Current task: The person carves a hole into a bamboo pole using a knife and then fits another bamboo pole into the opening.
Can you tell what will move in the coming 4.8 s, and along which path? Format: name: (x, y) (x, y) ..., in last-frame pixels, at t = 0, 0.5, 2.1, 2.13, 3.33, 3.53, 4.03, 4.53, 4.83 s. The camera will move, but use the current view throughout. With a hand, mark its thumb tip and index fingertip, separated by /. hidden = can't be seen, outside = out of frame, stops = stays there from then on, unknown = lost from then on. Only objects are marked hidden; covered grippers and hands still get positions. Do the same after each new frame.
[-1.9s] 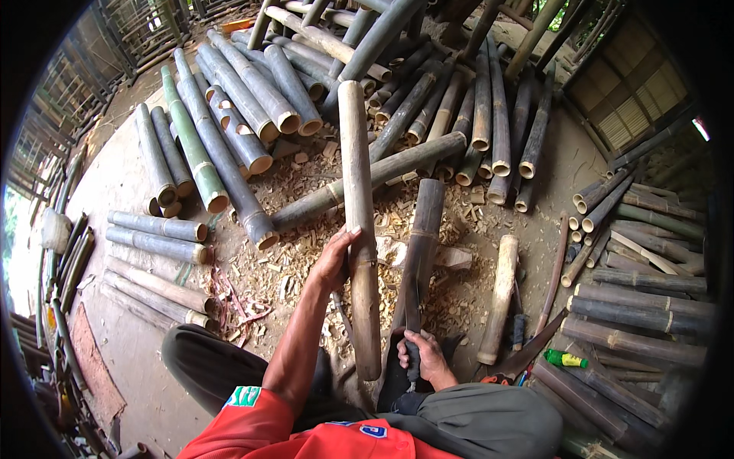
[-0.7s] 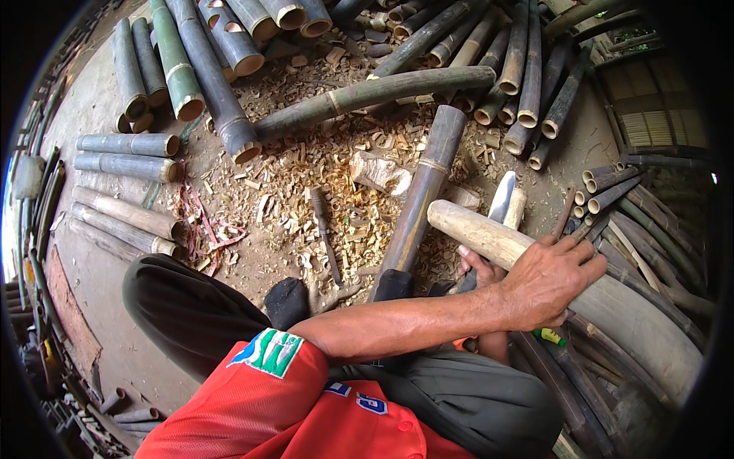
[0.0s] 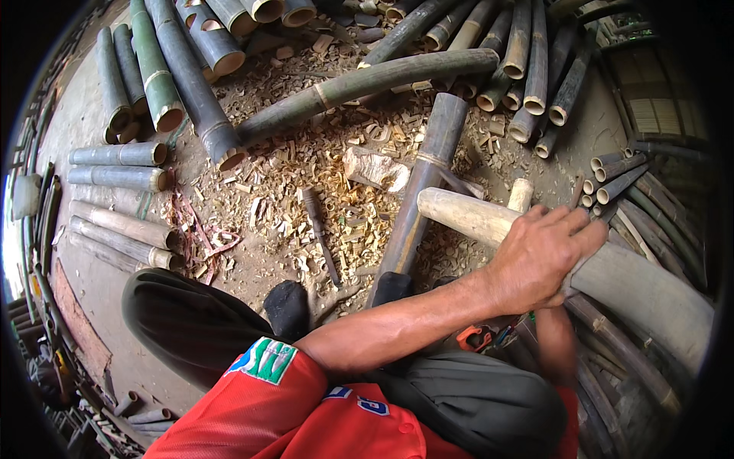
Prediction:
long pale bamboo pole: (556, 250) (348, 34) (329, 64) stops
straight-bladed machete: (488, 219) (489, 240) (397, 107) (417, 120) (399, 165) (400, 165) (405, 168) (401, 167) (394, 168)
frayed pale wooden club: (520, 197) (520, 197) (520, 197) (520, 197) (550, 227) (568, 225) (492, 172) (450, 175) (633, 154)
left hand: (562, 279)/(591, 235) (377, 58)/(363, 32) (379, 163)/(366, 162) (399, 164)/(383, 157) (389, 166)/(364, 154) (383, 164)/(364, 152) (386, 171)/(354, 156) (388, 168)/(359, 152) (374, 172)/(345, 155)
right hand: (489, 246)/(503, 227) (489, 256)/(484, 265) (416, 215)/(433, 207) (420, 216)/(442, 204) (539, 273)/(533, 238) (553, 271)/(550, 234) (483, 235)/(503, 204) (474, 220)/(489, 188) (617, 168)/(626, 133)

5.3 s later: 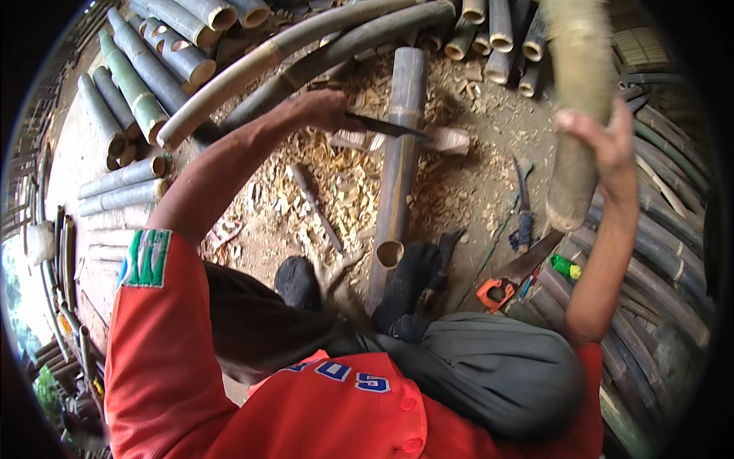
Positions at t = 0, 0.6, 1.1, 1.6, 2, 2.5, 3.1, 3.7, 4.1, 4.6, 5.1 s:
straight-bladed machete: (378, 125) (381, 139) (368, 175) (360, 172) (370, 173) (371, 171) (372, 168) (377, 171) (389, 130) stops
frayed pale wooden club: (583, 98) (548, 155) (515, 151) (449, 183) (434, 245) (453, 190) (449, 194) (521, 170) (512, 180) (508, 156) (477, 121)
left hand: (359, 133)/(341, 125) (334, 136)/(326, 140) (331, 173)/(328, 167) (328, 167)/(326, 167) (324, 167)/(320, 169) (330, 165)/(325, 167) (329, 161)/(325, 163) (350, 177)/(334, 169) (362, 136)/(341, 131) (366, 125)/(335, 120) (370, 131)/(337, 123)
right hand: (566, 114)/(571, 74) (531, 202)/(536, 173) (506, 191)/(511, 167) (487, 195)/(476, 158) (478, 229)/(459, 200) (487, 200)/(474, 170) (482, 200)/(469, 171) (509, 197)/(522, 170) (506, 203)/(515, 174) (505, 193)/(511, 156) (473, 181)/(489, 147)

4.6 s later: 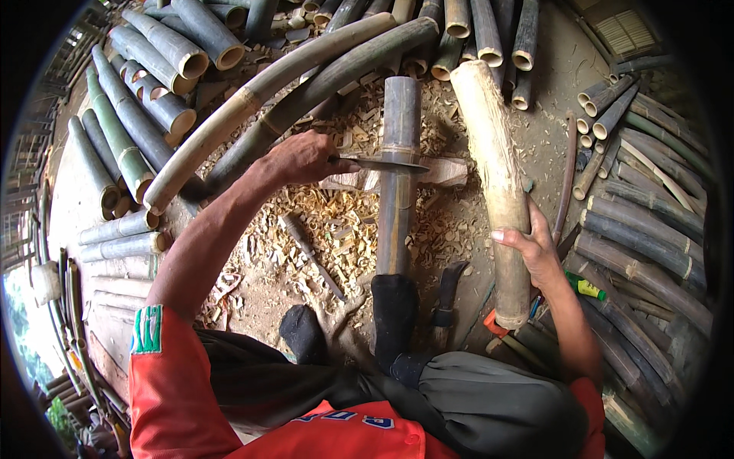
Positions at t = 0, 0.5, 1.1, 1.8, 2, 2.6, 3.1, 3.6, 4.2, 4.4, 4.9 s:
straight-bladed machete: (373, 164) (375, 169) (367, 172) (365, 176) (368, 193) (358, 192) (364, 214) (361, 213) (354, 207) (358, 205) (374, 175)
frayed pale wooden club: (502, 193) (467, 157) (481, 126) (555, 149) (522, 179) (495, 187) (424, 248) (433, 240) (442, 216) (442, 217) (521, 174)
left hand: (353, 171)/(322, 168) (358, 177)/(324, 170) (348, 184)/(319, 176) (345, 188)/(329, 185) (337, 195)/(323, 186) (326, 200)/(317, 201) (318, 207)/(313, 205) (319, 211)/(313, 215) (318, 206)/(315, 203) (321, 202)/(320, 197) (350, 187)/(331, 180)
right hand: (501, 234)/(505, 188) (467, 222)/(482, 182) (498, 185)/(502, 137) (542, 201)/(528, 170) (518, 221)/(511, 201) (490, 230)/(489, 199) (473, 236)/(462, 203) (468, 245)/(452, 214) (472, 229)/(462, 192) (473, 211)/(463, 188) (509, 210)/(517, 175)

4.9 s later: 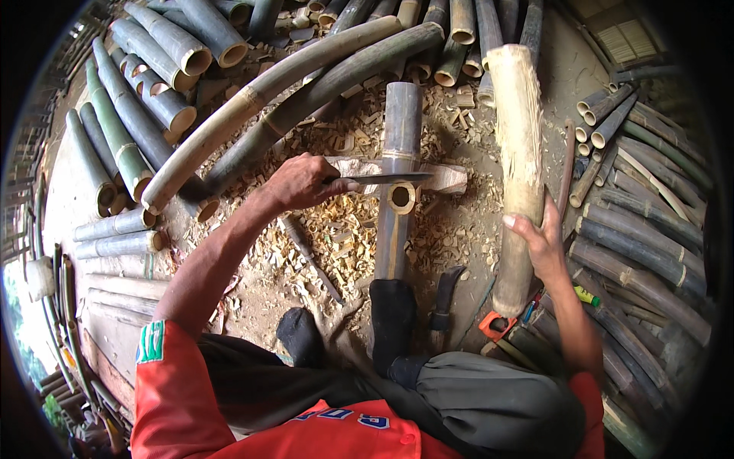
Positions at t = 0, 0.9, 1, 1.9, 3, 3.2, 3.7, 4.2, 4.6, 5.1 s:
straight-bladed machete: (376, 179) (373, 184) (376, 184) (351, 178) (352, 184) (341, 204) (348, 212) (347, 211) (340, 162) (361, 211)
frayed pale wooden club: (523, 184) (501, 224) (511, 228) (473, 206) (431, 185) (440, 194) (418, 237) (430, 230) (423, 252) (448, 219)
left hand: (352, 190)/(332, 183) (350, 193)/(327, 188) (353, 194)/(329, 188) (334, 184)/(305, 181) (333, 192)/(301, 186) (320, 214)/(305, 203) (309, 214)/(305, 210) (305, 212)/(303, 210) (323, 189)/(315, 193) (328, 210)/(324, 209)
right hand: (510, 219)/(519, 184) (494, 278)/(516, 235) (488, 282)/(514, 243) (464, 266)/(490, 209) (432, 228)/(454, 173) (451, 235)/(464, 177) (457, 246)/(440, 196) (456, 243)/(431, 205) (449, 262)/(428, 225) (478, 231)/(458, 193)

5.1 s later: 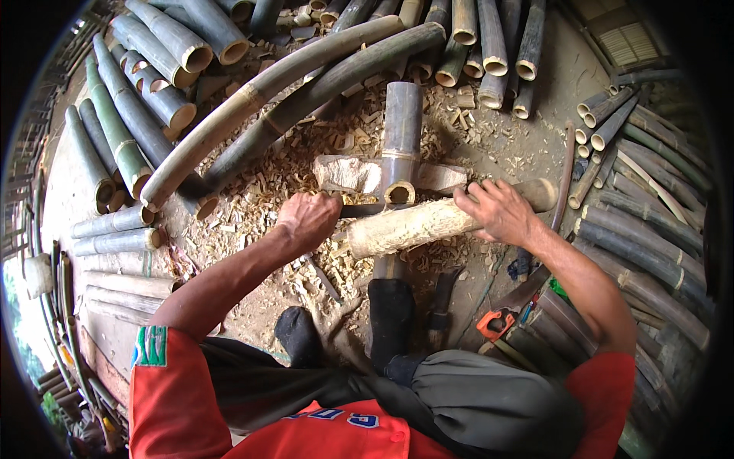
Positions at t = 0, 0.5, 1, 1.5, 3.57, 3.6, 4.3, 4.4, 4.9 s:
straight-bladed machete: (360, 210) (346, 138) (232, 220) (233, 230) stops
frayed pale wooden club: (447, 218) (446, 257) (495, 247) (494, 227) stops
curved black-handled carving knife: (440, 311) (440, 311) (440, 311) (440, 311) (431, 218) (433, 219) (428, 227) (427, 230) (377, 271)
left hand: (327, 209)/(323, 208) (343, 183)/(336, 197) (240, 249)/(210, 241) (311, 231)/(303, 199) (445, 271)/(473, 236) (448, 268)/(475, 232) (472, 222)/(468, 156) (466, 237)/(472, 168) (347, 306)/(332, 272)
right hand: (477, 231)/(457, 192) (473, 260)/(455, 225) (479, 264)/(506, 244) (412, 325)/(430, 311) (438, 265)/(443, 235) (438, 257)/(444, 232) (457, 216)/(450, 201) (453, 230)/(445, 212) (398, 225)/(377, 240)

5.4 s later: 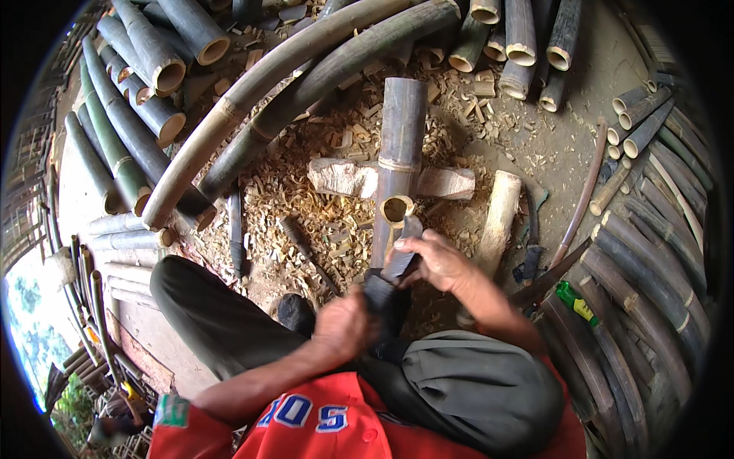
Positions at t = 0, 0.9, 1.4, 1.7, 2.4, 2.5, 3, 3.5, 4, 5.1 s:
curved black-handled carving knife: (390, 270) (373, 266) (349, 242) (339, 235) (348, 222) (343, 235) (376, 226) (372, 214) (362, 231) (407, 267)
left hand: (375, 324)/(354, 299) (378, 314)/(366, 294) (321, 263)/(313, 246) (317, 263)/(306, 248) (313, 229)/(311, 213) (316, 248)/(308, 232) (348, 231)/(348, 225) (334, 205)/(337, 198) (332, 243)/(326, 243) (407, 307)/(394, 294)
right hand: (400, 241)/(391, 252) (376, 243)/(373, 247) (384, 222)/(370, 223) (377, 213)/(363, 214) (384, 214)/(372, 211) (377, 218)/(363, 217) (395, 214)/(383, 211) (393, 207)/(382, 201) (392, 209)/(377, 212) (399, 235)/(398, 248)

